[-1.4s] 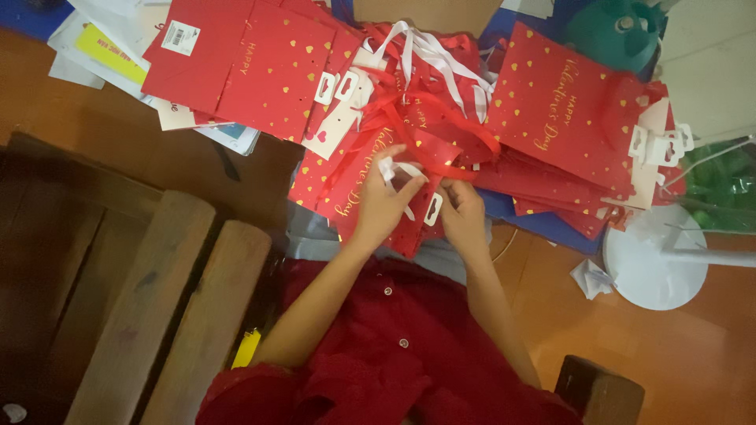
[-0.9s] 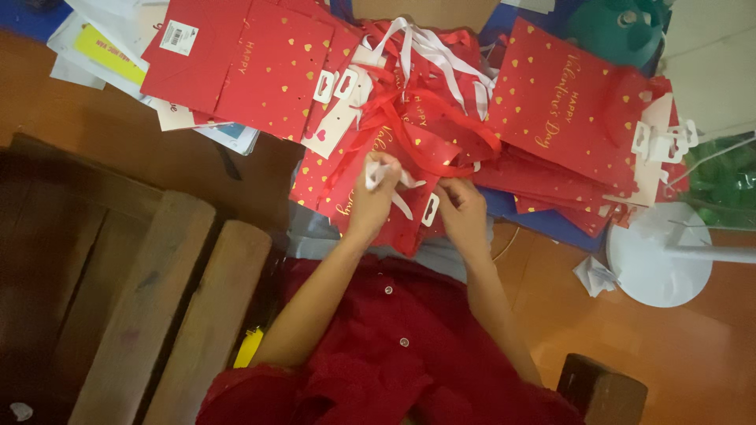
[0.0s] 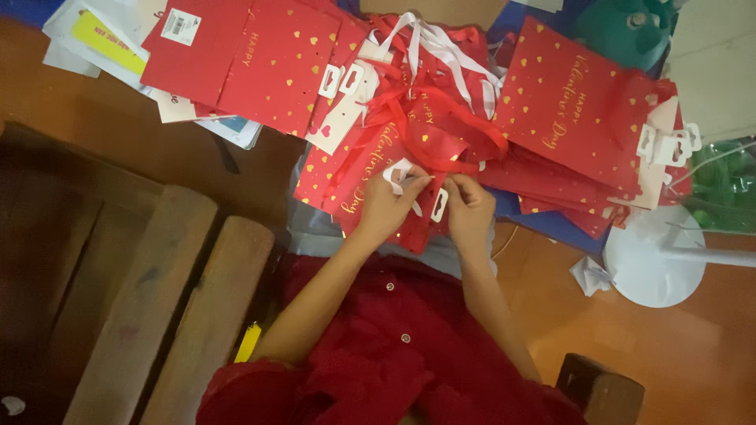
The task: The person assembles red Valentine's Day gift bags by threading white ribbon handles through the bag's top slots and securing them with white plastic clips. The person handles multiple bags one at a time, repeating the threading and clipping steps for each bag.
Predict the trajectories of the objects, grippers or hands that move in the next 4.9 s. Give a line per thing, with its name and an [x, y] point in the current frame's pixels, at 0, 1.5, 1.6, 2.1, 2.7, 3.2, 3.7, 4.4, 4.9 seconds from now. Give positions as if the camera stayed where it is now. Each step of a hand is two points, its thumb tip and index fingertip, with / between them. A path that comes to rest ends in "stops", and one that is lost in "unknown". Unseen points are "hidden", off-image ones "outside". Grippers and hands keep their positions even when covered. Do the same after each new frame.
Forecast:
white ribbon handle: [398, 176] [352, 179] [351, 180] [353, 174] [353, 191] [354, 201] [432, 190] [438, 191] [441, 190]
left hand: [426, 179]/[422, 180] [425, 199]/[406, 196] [426, 199]/[406, 199] [430, 193]/[408, 196] [435, 194]/[415, 199] [433, 192]/[412, 198] stops
right hand: [446, 181]/[442, 176] [422, 208]/[432, 187] [420, 210]/[433, 190] [450, 192]/[449, 190] [445, 195]/[451, 191] [434, 199]/[440, 196] [430, 202]/[437, 191] [429, 197]/[436, 189] [430, 200]/[441, 184]

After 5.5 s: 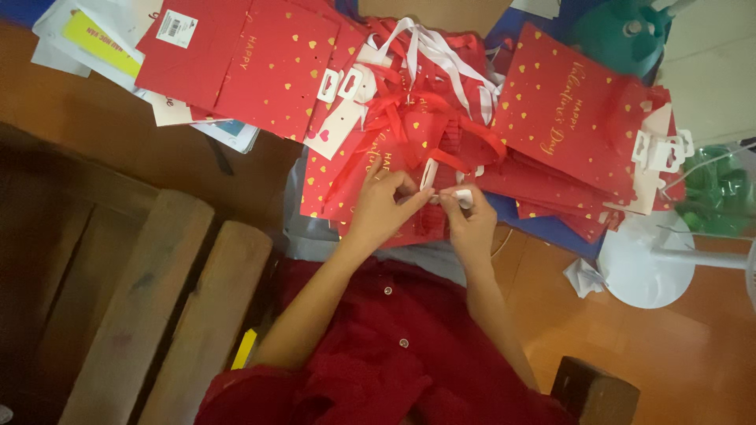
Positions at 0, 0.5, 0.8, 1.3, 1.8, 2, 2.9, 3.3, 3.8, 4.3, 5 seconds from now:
red Valentine's gift bag: [383, 176] [387, 176] [390, 176] [389, 177] [389, 176] [390, 176] [381, 174] [378, 175] [380, 175] [377, 174] [398, 186]
white ribbon handle: [459, 197] [445, 201] [448, 201] [448, 200] [448, 202] [448, 201] [469, 191] [447, 171] [472, 87] [442, 84] [442, 84]
bunch of red ribbons: [421, 123] [421, 123] [421, 123] [421, 123] [421, 123] [421, 123] [421, 123] [421, 123] [421, 123] [421, 123] [401, 106]
left hand: [430, 193]/[410, 197] [420, 200]/[419, 197] [418, 195]/[412, 192] [415, 194]/[410, 190] [422, 198]/[420, 197] [426, 196]/[419, 191] [424, 197]/[414, 196] [417, 195]/[407, 198] [415, 195]/[404, 200] [411, 191]/[401, 197] [385, 112]/[391, 84]
right hand: [446, 194]/[445, 195] [436, 200]/[442, 189] [441, 202]/[442, 192] [438, 201]/[443, 192] [438, 203]/[443, 192] [439, 201]/[444, 192] [475, 191]/[476, 188] [456, 169]/[458, 166] [485, 85]/[488, 72] [477, 145]/[465, 114] [463, 167]/[456, 158]

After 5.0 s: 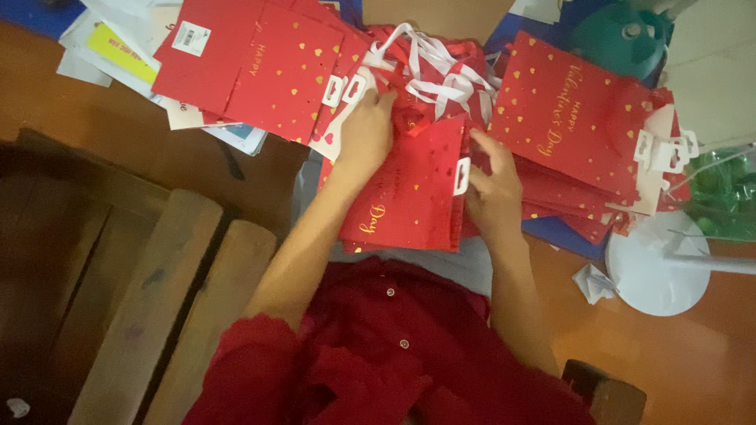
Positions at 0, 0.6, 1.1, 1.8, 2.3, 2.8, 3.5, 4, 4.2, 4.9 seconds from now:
red Valentine's gift bag: [402, 189] [417, 173] [405, 132] [377, 165] [373, 172] [367, 159] stops
white ribbon handle: hidden hidden hidden [429, 175] [416, 180] [429, 199] [417, 173] [407, 167] [409, 176] [395, 159]
bunch of red ribbons: [404, 110] [445, 57] [448, 66] stops
left hand: [389, 117]/[395, 90] [416, 56]/[428, 6] [437, 216]/[444, 201] [426, 187]/[419, 185] [416, 184]/[415, 185] [412, 176]/[411, 182] [413, 182]/[408, 173] [411, 174]/[406, 161] [424, 174]/[417, 168] [411, 161]/[406, 155]
right hand: [465, 170]/[458, 161] [496, 142]/[500, 118] [472, 174]/[482, 187] [440, 194]/[438, 180] [428, 189]/[426, 183] [443, 187]/[440, 198] [435, 186]/[432, 184] stops

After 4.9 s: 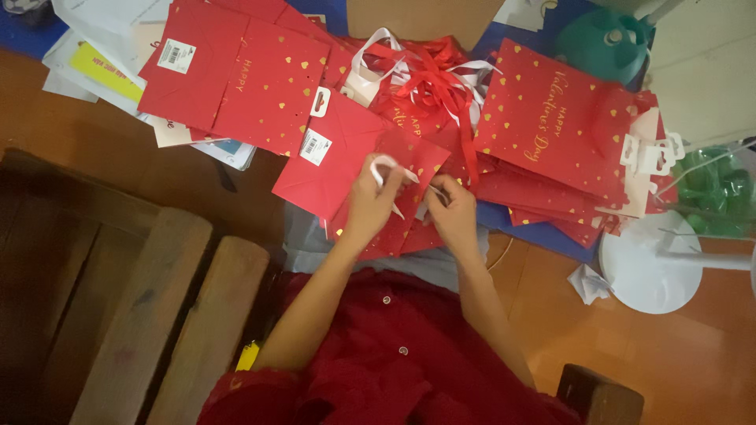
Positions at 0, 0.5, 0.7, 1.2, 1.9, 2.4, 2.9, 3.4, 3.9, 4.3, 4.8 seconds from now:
white ribbon handle: [386, 168] [382, 164] [387, 161] [384, 162] [379, 161] [382, 159] [393, 160] [391, 161] [397, 161] [372, 160] [358, 146]
left hand: [402, 170]/[397, 164] [404, 168]/[403, 171] [414, 181]/[406, 174] [416, 182]/[409, 180] [407, 179]/[408, 178] [408, 179]/[406, 177] [411, 179]/[411, 173] [413, 183]/[411, 177] [412, 181]/[410, 177] [401, 169]/[387, 153] [414, 209]/[411, 194]

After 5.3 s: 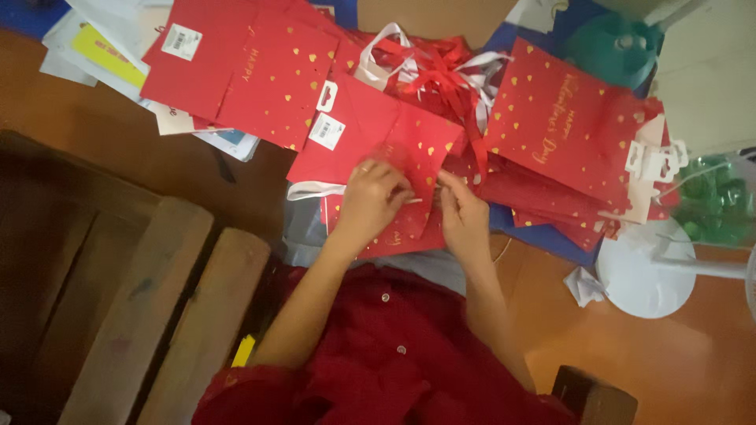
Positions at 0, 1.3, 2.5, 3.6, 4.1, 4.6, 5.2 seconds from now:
white ribbon handle: [319, 190] [334, 206] [335, 214] [403, 196] [423, 195] [403, 192] [398, 193]
right hand: [445, 188]/[439, 171] [433, 197]/[434, 194] [449, 183]/[452, 177] [426, 203]/[429, 190] [444, 195]/[440, 181] [428, 203]/[428, 199] [424, 209]/[422, 203]

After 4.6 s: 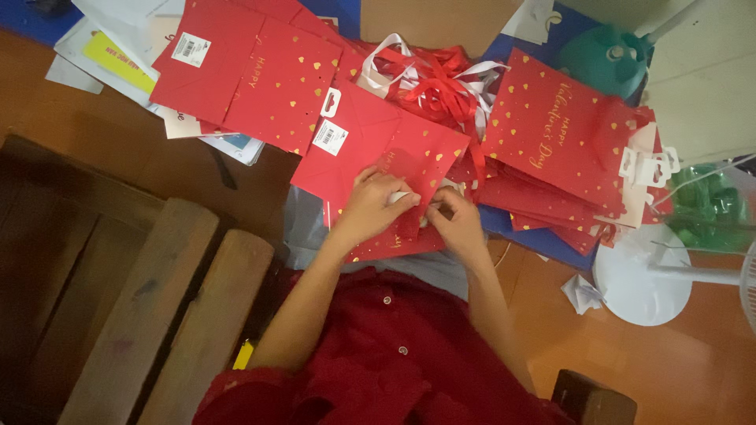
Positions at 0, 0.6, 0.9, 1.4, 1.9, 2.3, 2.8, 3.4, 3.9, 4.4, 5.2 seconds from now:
white ribbon handle: [403, 197] [398, 199] [409, 206] [395, 201] [372, 239] [368, 241] [395, 231] [439, 257] [436, 257] [434, 254] [416, 209]
left hand: [416, 200]/[407, 200] [409, 201]/[409, 199] [409, 202]/[409, 199] [416, 207]/[409, 200] [419, 208]/[406, 206] [419, 207]/[406, 205] [420, 205]/[407, 204] [421, 205]/[406, 205] [418, 217]/[406, 206] [408, 210]/[410, 205] [412, 213]/[411, 204]

